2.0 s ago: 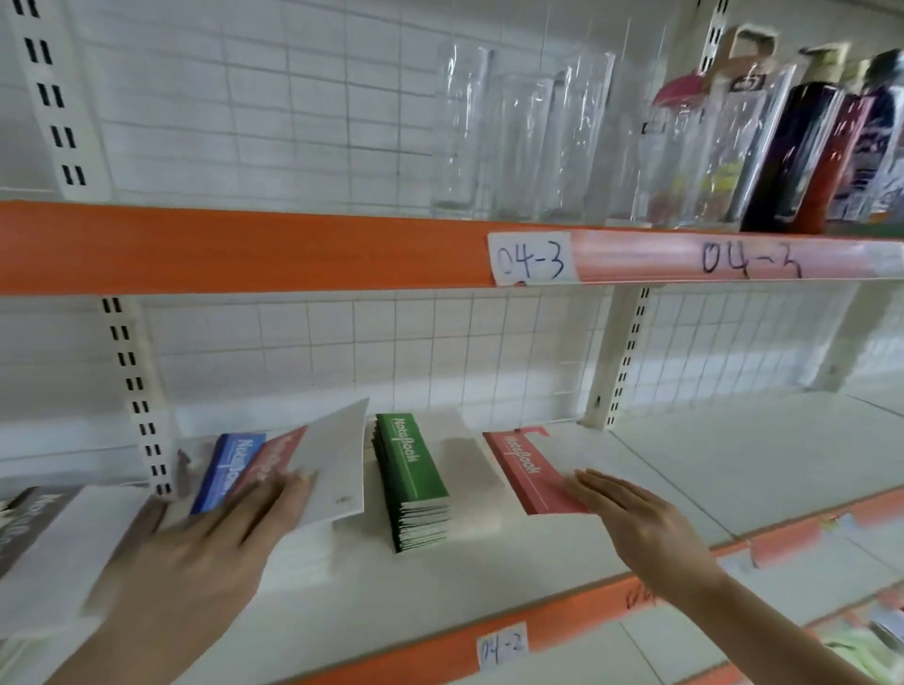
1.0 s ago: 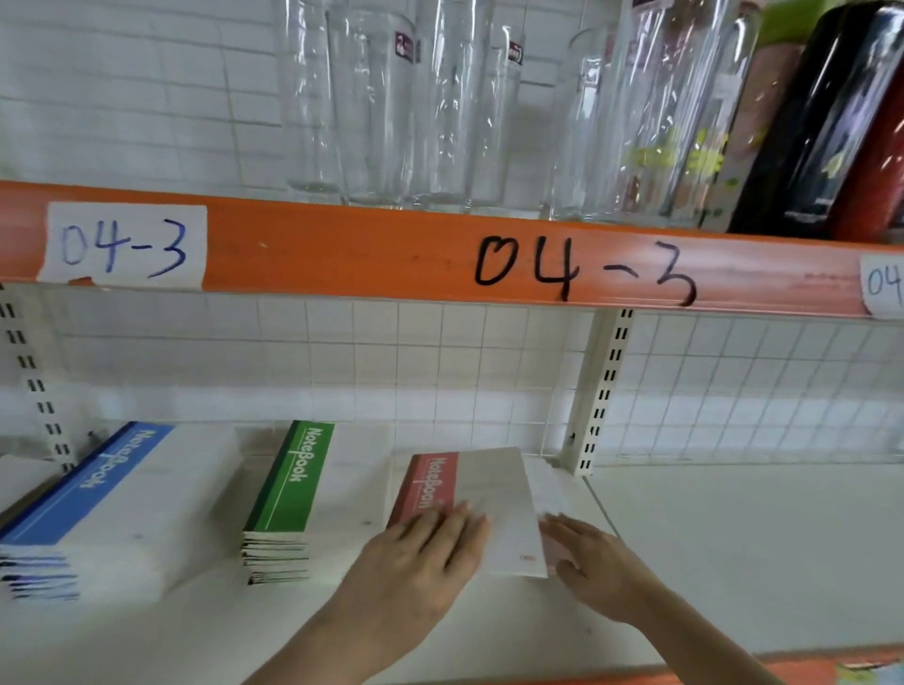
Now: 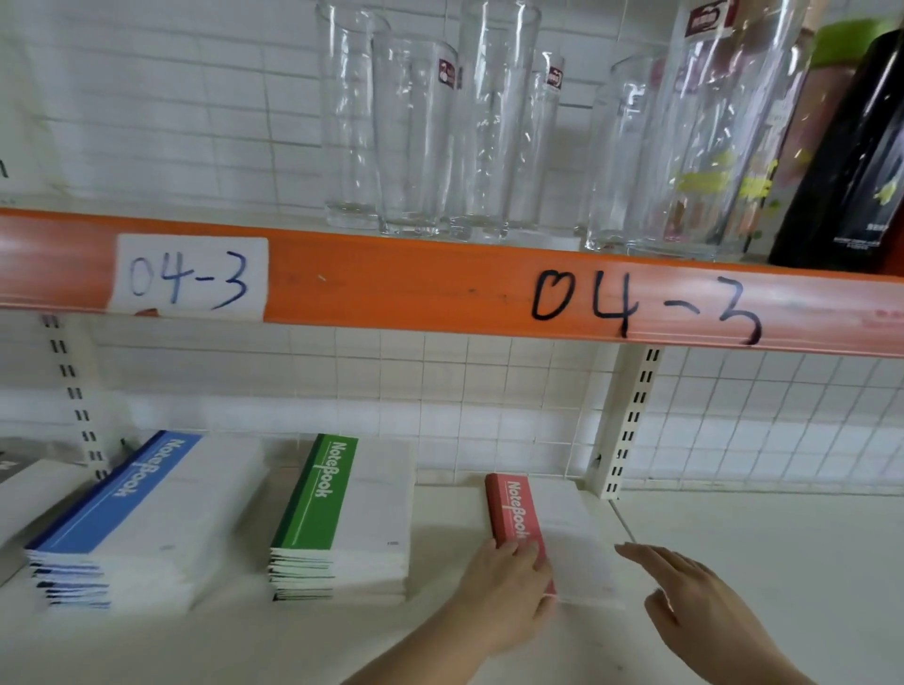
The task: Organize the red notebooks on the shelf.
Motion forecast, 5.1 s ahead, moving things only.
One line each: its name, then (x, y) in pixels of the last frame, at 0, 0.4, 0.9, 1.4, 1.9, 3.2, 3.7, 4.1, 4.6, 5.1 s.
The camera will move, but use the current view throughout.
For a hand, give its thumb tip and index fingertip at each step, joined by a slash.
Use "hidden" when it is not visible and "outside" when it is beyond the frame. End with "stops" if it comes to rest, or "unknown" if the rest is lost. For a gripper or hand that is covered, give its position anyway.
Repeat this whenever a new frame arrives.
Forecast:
red and white notebook: (551, 537) (521, 521) (521, 521) (521, 521) (521, 521) (521, 521) (521, 521) (521, 521) (521, 521) hidden
red and white notebook: hidden outside outside outside outside outside (116, 547) (324, 548) (540, 549) (541, 528)
red and white notebook: hidden hidden hidden hidden hidden outside outside (76, 540) (333, 556) (429, 554)
left hand: (547, 615)/(528, 606) (353, 582)/(351, 569) (32, 623)/(62, 600) outside outside outside unknown
right hand: (660, 634)/(617, 565) (506, 579)/(468, 518) (215, 573)/(251, 511) outside outside outside unknown

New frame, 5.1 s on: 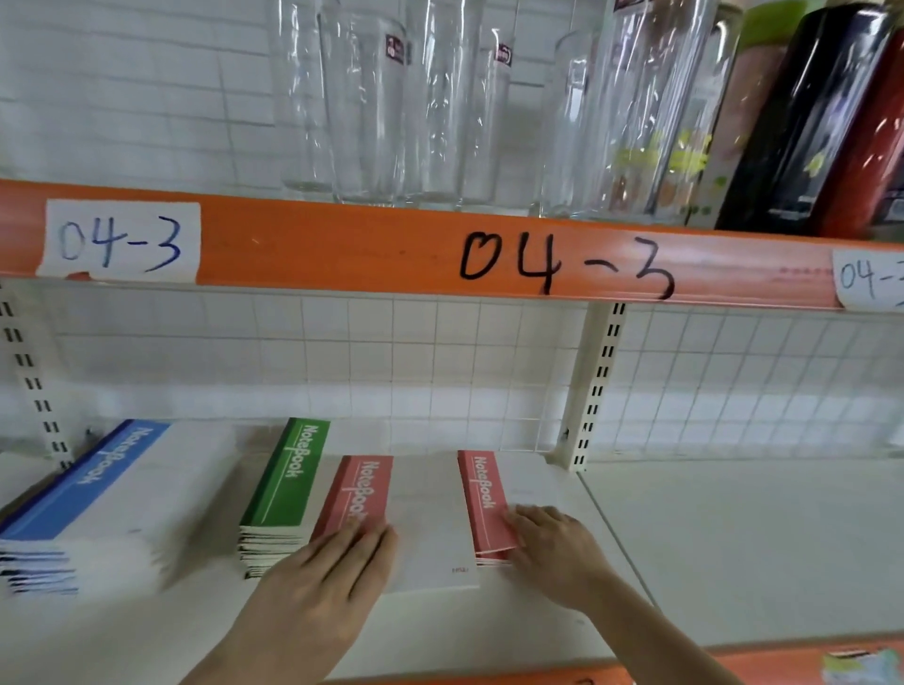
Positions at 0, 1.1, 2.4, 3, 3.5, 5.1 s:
red and white notebook: (395, 520) (523, 507) hidden hidden hidden (498, 486)
left hand: (367, 556)/(393, 533) (529, 558)/(516, 516) outside outside outside unknown
right hand: (508, 545)/(500, 506) (630, 594)/(595, 540) outside outside outside unknown

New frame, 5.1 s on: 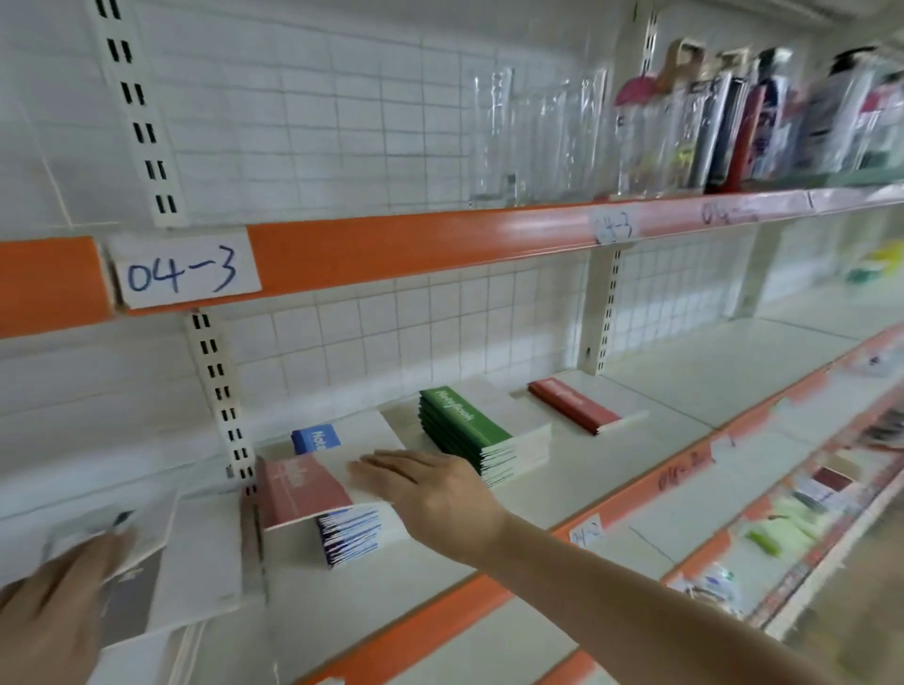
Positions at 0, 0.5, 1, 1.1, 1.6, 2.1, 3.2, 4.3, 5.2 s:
red and white notebook: hidden hidden (547, 397) (567, 392) (645, 370) (615, 380) (617, 379) hidden hidden

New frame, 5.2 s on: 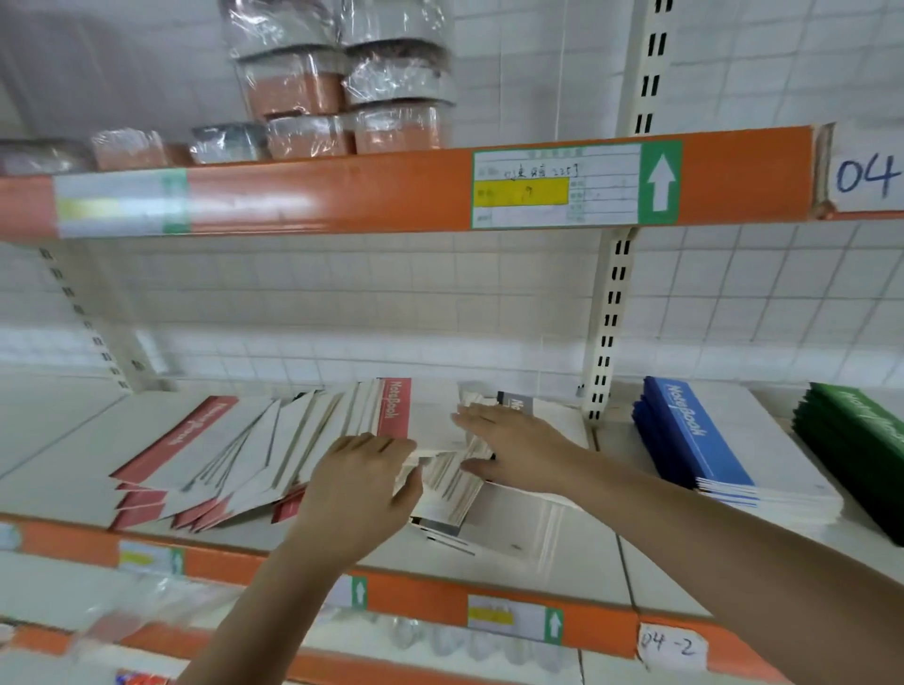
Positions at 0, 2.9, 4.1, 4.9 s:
red and white notebook: (421, 412) outside outside hidden
left hand: (415, 470)/(409, 466) outside outside outside
right hand: (462, 456)/(451, 403) outside outside outside

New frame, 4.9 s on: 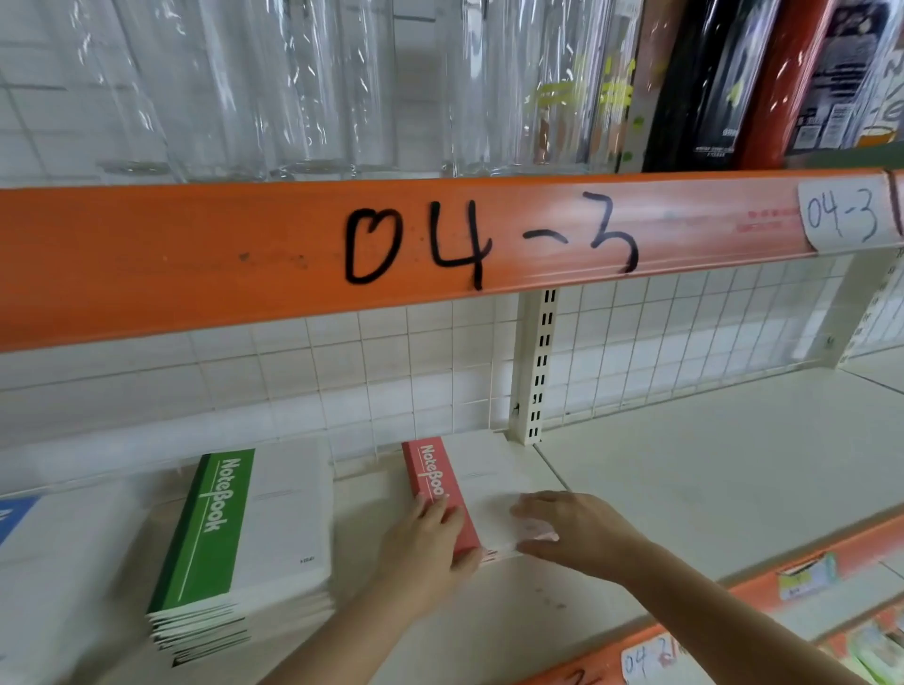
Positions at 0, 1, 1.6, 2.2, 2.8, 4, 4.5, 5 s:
left hand: (486, 541)/(462, 499) (488, 566)/(434, 474) (488, 570)/(431, 469) (339, 596)/(334, 577) outside unknown
right hand: (517, 539)/(505, 498) (507, 573)/(514, 484) (498, 580)/(505, 453) (412, 572)/(386, 524) (51, 678)/outside outside unknown

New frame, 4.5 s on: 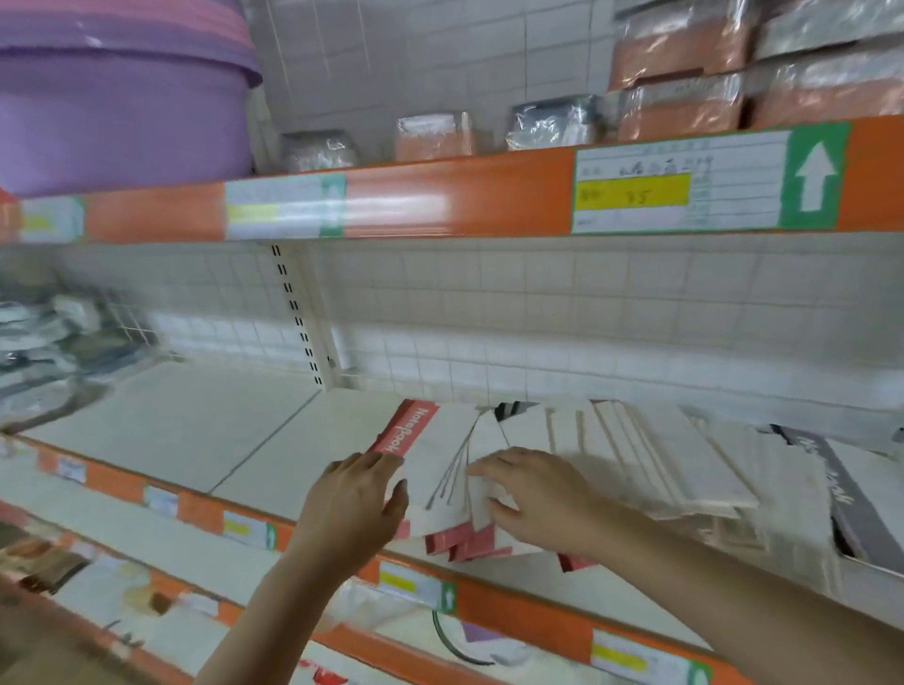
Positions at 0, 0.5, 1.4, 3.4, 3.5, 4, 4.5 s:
red and white notebook: (420, 459) (406, 449) (418, 419) (885, 560) outside outside outside
red and white notebook: hidden hidden (402, 467) (667, 505) (720, 523) outside outside
left hand: (398, 482)/(393, 476) (343, 479)/(341, 473) (338, 487)/(360, 452) (627, 563)/(635, 507) (672, 578)/(691, 524) outside outside
right hand: (480, 488)/(459, 455) (389, 522)/(410, 454) (457, 441)/(425, 407) outside outside outside unknown

